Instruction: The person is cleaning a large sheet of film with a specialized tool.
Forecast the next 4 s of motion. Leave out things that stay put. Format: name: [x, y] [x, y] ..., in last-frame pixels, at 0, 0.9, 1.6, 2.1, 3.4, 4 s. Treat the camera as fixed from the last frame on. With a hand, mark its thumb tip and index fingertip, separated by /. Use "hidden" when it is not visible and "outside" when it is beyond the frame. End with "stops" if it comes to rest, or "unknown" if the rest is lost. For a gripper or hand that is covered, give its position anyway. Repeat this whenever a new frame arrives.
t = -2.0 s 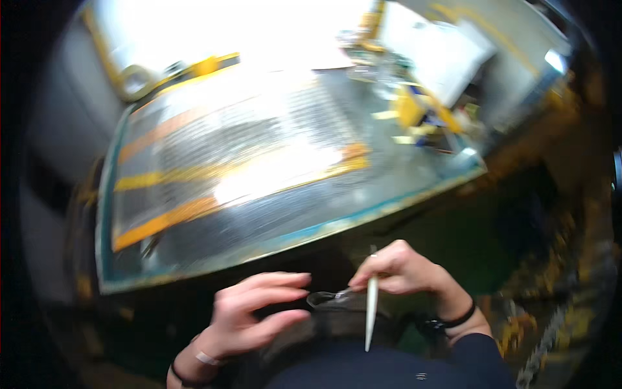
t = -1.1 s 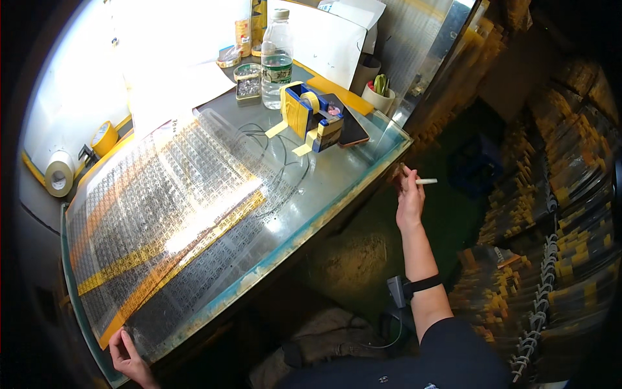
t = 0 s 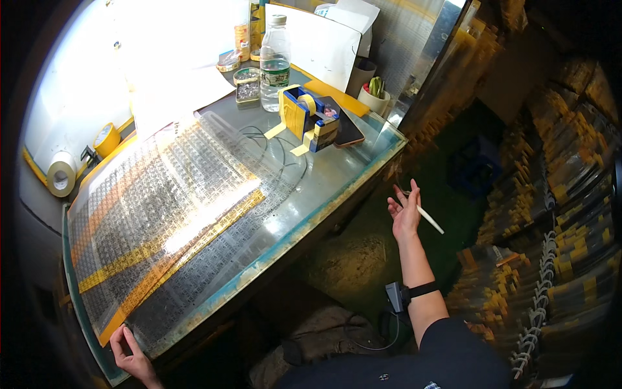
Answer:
white-handled scraper pen: [422, 211] [419, 237] [227, 326] [226, 255] [247, 226] [228, 264]
large transparent printed film sheet: [190, 216] [190, 216] [190, 216] [198, 220] [168, 230] [168, 230]
left hand: [122, 330]/[122, 327] [138, 341]/[132, 336] [230, 359]/[222, 349] [172, 338]/[167, 321] [146, 301]/[137, 281] [161, 305]/[137, 280]
right hand: [419, 188]/[413, 180] [391, 201]/[386, 167] [203, 333]/[173, 292] [204, 277]/[201, 275] [214, 231]/[212, 230] [200, 286]/[204, 282]

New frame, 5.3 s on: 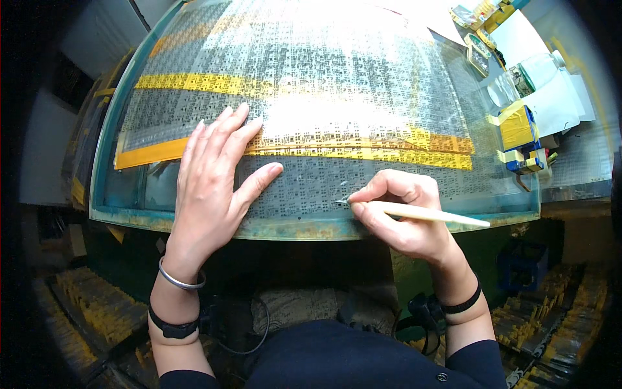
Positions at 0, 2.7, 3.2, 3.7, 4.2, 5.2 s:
white-handled scraper pen: [416, 212] [415, 205] [492, 173] [485, 173] [430, 269] [362, 198]
right hand: [359, 206]/[358, 201] [361, 197]/[359, 191] [473, 143]/[460, 135] [463, 149]/[451, 141] [381, 269]/[380, 261] [295, 204]/[295, 195]

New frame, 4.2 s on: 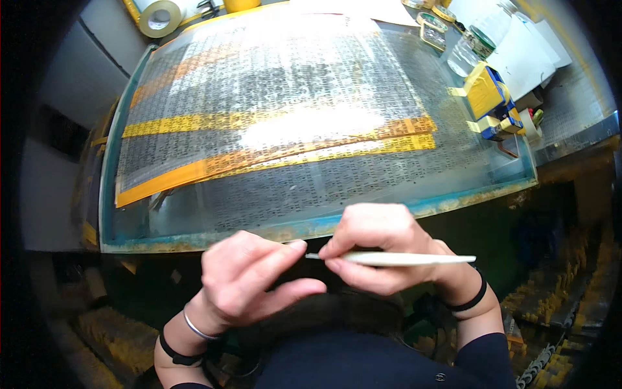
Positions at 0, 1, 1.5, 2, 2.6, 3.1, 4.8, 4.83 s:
white-handled scraper pen: [391, 259] [309, 199] [320, 173] [324, 260] [352, 215] [332, 209] [293, 201] [293, 200]
large transparent printed film sheet: [311, 111] [311, 111] [311, 111] [311, 111] [311, 111] [296, 107] [246, 125] [246, 125]
left hand: [313, 283]/[299, 247] [194, 285]/[187, 287] [206, 208]/[198, 170] [205, 193]/[206, 167] [206, 190]/[204, 164] [214, 191]/[204, 158] [213, 199]/[214, 187] [212, 199]/[214, 187]
right hand: [338, 263]/[335, 256] [255, 215]/[256, 207] [268, 158]/[267, 153] [271, 268]/[271, 256] [301, 197]/[290, 190] [295, 191]/[282, 187] [245, 208]/[248, 204] [245, 209]/[249, 205]

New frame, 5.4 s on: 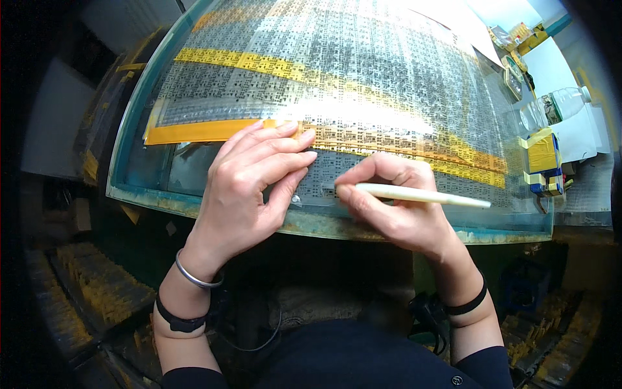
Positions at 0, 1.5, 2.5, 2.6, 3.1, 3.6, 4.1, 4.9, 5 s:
left hand: [298, 168]/[306, 154] [296, 169]/[311, 154] [309, 219]/[311, 192] [308, 218]/[310, 195] [286, 175]/[285, 174] [291, 163]/[291, 163] [292, 161]/[288, 165] stops
right hand: [345, 196]/[345, 191] [347, 200]/[343, 198] [340, 212]/[335, 205] [340, 213]/[335, 206] [354, 180]/[351, 182] [345, 193]/[345, 188] stops

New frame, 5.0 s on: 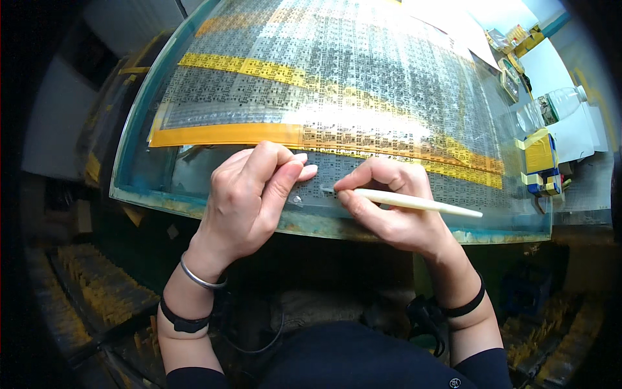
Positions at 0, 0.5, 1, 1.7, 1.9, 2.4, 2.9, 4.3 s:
white-handled scraper pen: [403, 200] [404, 197] [407, 199] [403, 197] [407, 198] [400, 199] [404, 195] [414, 188]

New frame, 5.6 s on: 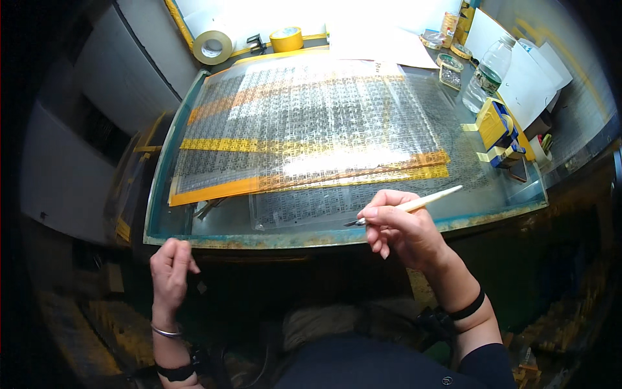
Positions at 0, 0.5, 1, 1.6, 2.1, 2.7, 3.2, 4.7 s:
white-handled scraper pen: [406, 206] [477, 191] [476, 192] [476, 193] [455, 212] [446, 210] [451, 210] [453, 211]
large transparent printed film sheet: [342, 138] [342, 138] [342, 138] [342, 138] [342, 138] [338, 146] [329, 150] [333, 157]
left hand: [183, 241]/[187, 262] [167, 308]/[165, 308] [172, 310]/[166, 313] [163, 290]/[163, 296] [235, 246]/[219, 205] [312, 297]/[316, 246] [290, 270]/[279, 256] [273, 256]/[276, 262]
right hand: [369, 209]/[365, 217] [454, 173]/[449, 176] [451, 176]/[447, 180] [450, 177]/[446, 179] [435, 180]/[426, 168] [421, 180]/[419, 180] stops

